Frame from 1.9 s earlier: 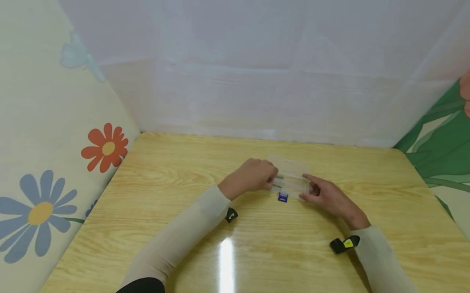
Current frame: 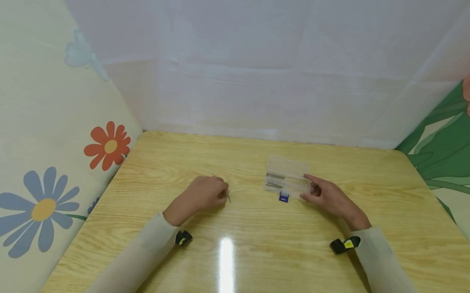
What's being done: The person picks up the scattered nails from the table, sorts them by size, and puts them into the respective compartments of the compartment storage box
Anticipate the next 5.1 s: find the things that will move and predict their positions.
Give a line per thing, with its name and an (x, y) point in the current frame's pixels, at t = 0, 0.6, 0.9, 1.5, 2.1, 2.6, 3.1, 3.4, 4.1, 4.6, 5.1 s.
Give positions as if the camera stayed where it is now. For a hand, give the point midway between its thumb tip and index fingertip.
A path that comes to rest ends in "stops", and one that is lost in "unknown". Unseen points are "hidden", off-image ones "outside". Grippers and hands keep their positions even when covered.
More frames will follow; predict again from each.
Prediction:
small metal nail: (229, 198) (229, 198) (229, 197) (229, 198) (233, 190) (254, 187) hidden hidden hidden hidden (259, 188)
left hand: (213, 197) (214, 195) (215, 195) (212, 194) (217, 191) (238, 187) (263, 187) (273, 186) (283, 185) (269, 186) (248, 189)

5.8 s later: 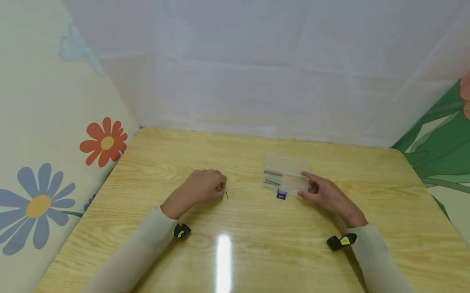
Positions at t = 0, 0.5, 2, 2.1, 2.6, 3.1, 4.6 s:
left hand: (212, 190) (210, 193) (213, 190) (214, 191) (230, 187) (251, 185) (279, 184)

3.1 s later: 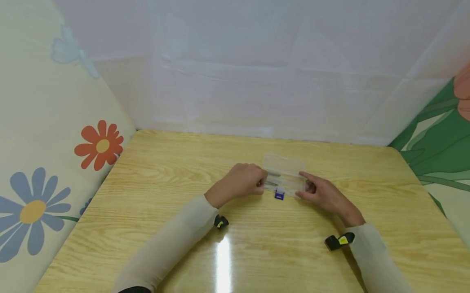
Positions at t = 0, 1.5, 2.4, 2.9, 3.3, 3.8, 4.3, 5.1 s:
left hand: (249, 186) (277, 184) (256, 188) (236, 189) (227, 190) (216, 193) (213, 195) (210, 197)

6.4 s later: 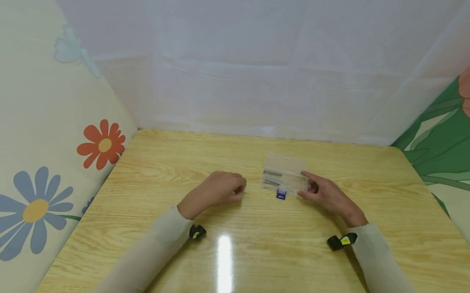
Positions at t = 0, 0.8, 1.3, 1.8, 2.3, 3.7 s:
small metal nail: (245, 192) hidden hidden hidden hidden (293, 191)
left hand: (228, 193) (247, 188) (263, 187) (275, 185) (280, 185) (241, 186)

